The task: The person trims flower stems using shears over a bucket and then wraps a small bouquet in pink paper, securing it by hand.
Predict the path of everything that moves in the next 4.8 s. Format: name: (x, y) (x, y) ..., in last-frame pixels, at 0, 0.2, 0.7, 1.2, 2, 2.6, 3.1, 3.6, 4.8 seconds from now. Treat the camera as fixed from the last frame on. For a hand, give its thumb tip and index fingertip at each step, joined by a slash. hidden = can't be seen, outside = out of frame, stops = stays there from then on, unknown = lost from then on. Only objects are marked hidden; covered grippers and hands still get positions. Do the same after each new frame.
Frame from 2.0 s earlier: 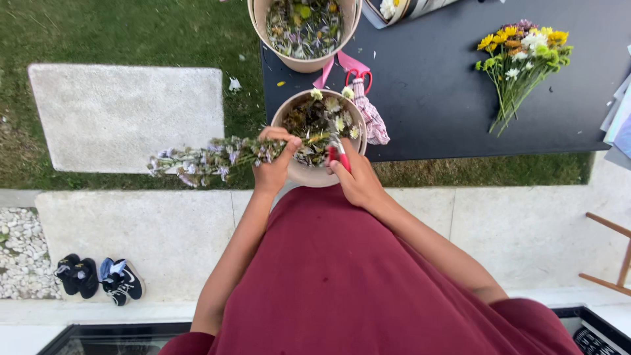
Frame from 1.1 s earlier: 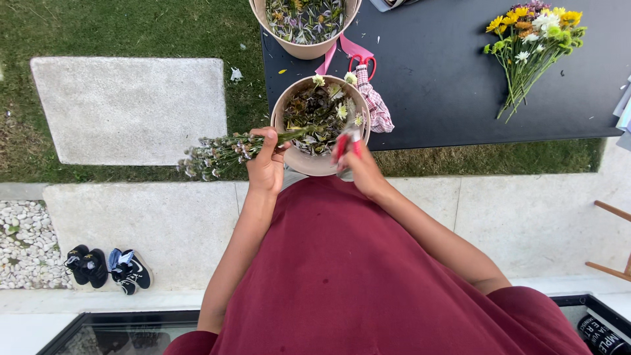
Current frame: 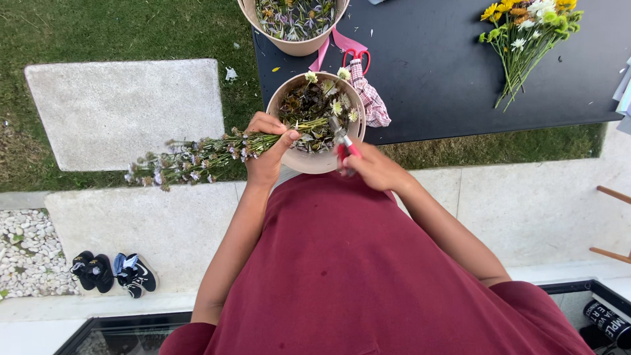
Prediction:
bunch of small purple flowers: (219, 154) (225, 153) (246, 154) (230, 153) (246, 153) (248, 148) (239, 139) (225, 134) (247, 78)
red-handled pruning shears: (343, 143) (330, 152) (353, 108) (333, 154) (334, 157) (341, 158) (344, 164) (408, 93) (389, 82)
pink checked cloth: (371, 100) (371, 100) (371, 100) (371, 100) (371, 100) (371, 100) (371, 100) (371, 100) (325, 124)
left hand: (298, 131)/(284, 133) (295, 125)/(280, 133) (326, 158)/(317, 152) (294, 131)/(286, 135) (285, 129)/(280, 136) (295, 135)/(291, 140) (306, 135)/(298, 139) (309, 133)/(301, 132) (319, 124)/(321, 124)
right hand: (343, 157)/(336, 155) (330, 169)/(328, 168) (344, 122)/(337, 106) (330, 172)/(323, 175) (332, 177)/(328, 139) (340, 177)/(330, 138) (339, 172)/(346, 177) (395, 105)/(399, 97) (315, 137)/(313, 97)

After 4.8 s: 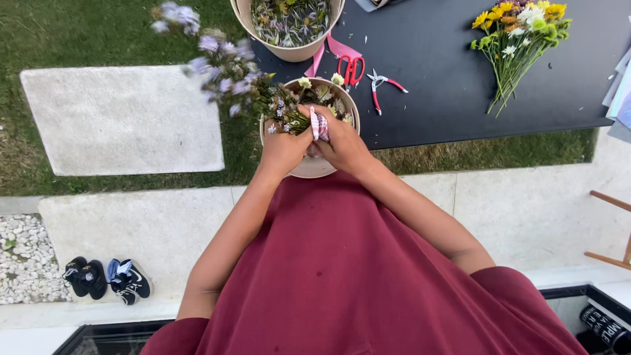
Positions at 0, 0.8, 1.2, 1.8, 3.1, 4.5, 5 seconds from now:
bunch of small purple flowers: (242, 79) (239, 80) (209, 90) (270, 81) (279, 112) (471, 86) (528, 55)
pink checked cloth: (319, 125) (329, 114) (348, 140) (320, 166) (337, 121) (364, 104) (364, 104)
left hand: (314, 125)/(316, 125) (322, 123)/(320, 124) (310, 119)/(321, 125) (344, 136)/(338, 127) (366, 139)/(365, 145) (459, 155)/(418, 162) (505, 103)/(493, 111)
right hand: (310, 138)/(308, 99) (328, 136)/(327, 109) (342, 136)/(347, 132) (329, 109)/(319, 123) (363, 95)/(349, 104) (481, 116)/(435, 120) (509, 98)/(511, 103)

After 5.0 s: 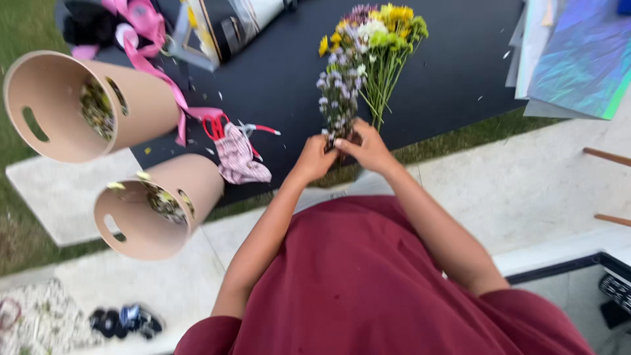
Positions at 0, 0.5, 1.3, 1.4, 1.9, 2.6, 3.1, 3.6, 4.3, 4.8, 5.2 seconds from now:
bunch of small purple flowers: (340, 94) (311, 72) (325, 30) (336, 10) outside (357, 7) outside outside outside outside outside
yellow, white and green bouquet: (383, 51) (365, 60) (363, 59) (357, 57) (373, 59) (368, 71) (366, 49) (388, 43) (397, 24) outside outside
pink checked cloth: (239, 158) (239, 158) (239, 158) (239, 158) (239, 158) (239, 158) (239, 158) (239, 158) (261, 136) (391, 109) (398, 62)
left hand: (336, 145)/(325, 157) (338, 108)/(338, 107) (357, 86)/(352, 89) (365, 85)/(361, 87) (387, 75)/(387, 74) (403, 87)/(375, 73) (392, 65)/(347, 62) (289, 116)/(274, 113) (265, 147)/(257, 153) (389, 94)/(380, 70) (426, 64)/(397, 69)
right hand: (331, 144)/(342, 144) (355, 98)/(397, 70) (377, 84)/(382, 60) (375, 85)/(381, 61) (384, 90)/(392, 70) (380, 100)/(391, 86) (371, 90)/(384, 79) (375, 75)/(384, 74) (373, 81)/(376, 90) (402, 75)/(396, 79) (487, 27)/(490, 39)

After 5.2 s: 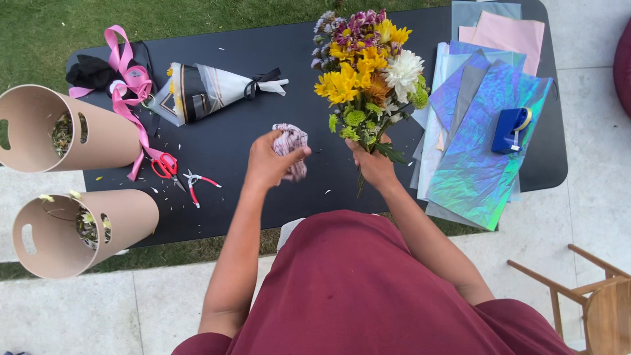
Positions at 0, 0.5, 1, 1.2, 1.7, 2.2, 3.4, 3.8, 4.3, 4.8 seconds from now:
bunch of small purple flowers: (326, 37) (330, 46) (315, 46) (292, 35) (236, 35) (259, 46) (253, 117) (281, 99) (308, 97) (310, 89)
yellow, white and green bouquet: (373, 84) (378, 91) (362, 94) (353, 88) (297, 91) (309, 104) (295, 147) (319, 146) (330, 147) (330, 141)
pink checked cloth: (291, 148) (251, 131) (235, 110) (284, 126) (338, 161) (349, 173) (350, 181) (360, 159) (351, 183) (350, 175)
left hand: (305, 153)/(285, 152) (252, 129)/(250, 126) (186, 110)/(215, 89) (254, 125)/(268, 106) (341, 163)/(338, 135) (350, 169)/(346, 146) (346, 160)/(342, 160) (344, 158)/(339, 159) (348, 162)/(342, 162) (349, 157)/(340, 156)
right hand: (350, 139)/(353, 147) (359, 138)/(361, 151) (340, 143)/(345, 164) (335, 146)/(339, 164) (328, 142)/(338, 130) (330, 170)/(341, 144) (332, 181)/(336, 173) (332, 175)/(331, 180) (326, 184)/(325, 186) (318, 185)/(317, 185)

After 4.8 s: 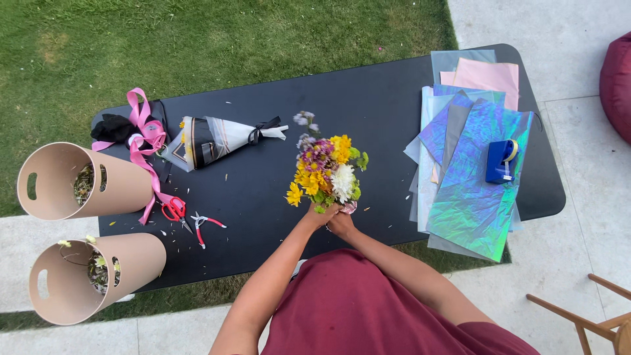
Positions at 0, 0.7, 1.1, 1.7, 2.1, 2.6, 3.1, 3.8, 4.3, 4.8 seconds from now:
bunch of small purple flowers: (306, 130) (272, 135) (256, 139) (243, 122) (285, 109) (266, 110) (317, 102) (361, 97) (337, 110) (322, 132)
yellow, white and green bouquet: (326, 176) (302, 173) (289, 168) (278, 154) (307, 153) (297, 163) (316, 152) (343, 146) (332, 157) (326, 160)
pink checked cloth: (348, 207) (333, 214) (332, 201) (325, 215) (327, 228) (316, 228) (286, 174) (266, 217) (190, 236) (190, 236)
left hand: (345, 190)/(338, 190) (338, 198)/(328, 193) (331, 200)/(326, 191) (321, 187)/(313, 178) (332, 207)/(330, 187) (315, 205)/(313, 187) (271, 197)/(280, 178) (208, 225)/(216, 221) (238, 238)/(224, 230) (295, 244)/(290, 236)
right hand: (317, 218)/(316, 218) (328, 226)/(321, 218) (328, 209)/(325, 201) (328, 220)/(323, 200) (325, 214)/(326, 191) (288, 205)/(302, 178) (274, 171)/(281, 169) (311, 155)/(313, 153) (309, 178)/(327, 177) (317, 180)/(342, 176)

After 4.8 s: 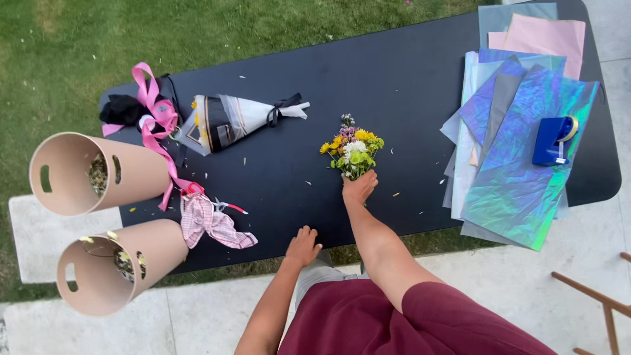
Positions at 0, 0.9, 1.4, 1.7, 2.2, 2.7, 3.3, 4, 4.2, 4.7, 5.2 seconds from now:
blue tape dispenser: (554, 141) (554, 141) (551, 148) (544, 139) (535, 139) (524, 145) (524, 138) (525, 149) (509, 151) (502, 155) (511, 153)
pink wrapping paper sheet: (544, 37) (544, 37) (544, 37) (544, 37) (544, 37) (544, 37) (497, 120) (488, 151) (487, 145) (489, 135) (441, 162)
large iridescent blue-green sheet: (527, 158) (527, 158) (527, 158) (527, 158) (527, 158) (527, 158) (545, 147) (573, 142) (581, 144) stops
left hand: (322, 245)/(316, 235) (357, 234)/(353, 230) (488, 207)/(468, 193) (482, 192)/(466, 186) (477, 170)/(471, 163) (487, 166)/(479, 165) (524, 166)/(519, 172) (509, 151)/(505, 155) (504, 147)/(503, 154) (480, 155)/(479, 164) (375, 263)/(357, 253)
right hand: (343, 176)/(369, 171) (449, 218)/(479, 212) (548, 160)/(584, 154) (543, 157)/(566, 149) (541, 155)/(557, 151) (529, 158)/(546, 152) (530, 155)/(551, 148) (536, 164)/(545, 158) (524, 166)/(535, 158) (511, 170)/(530, 158) (521, 167)/(536, 160)

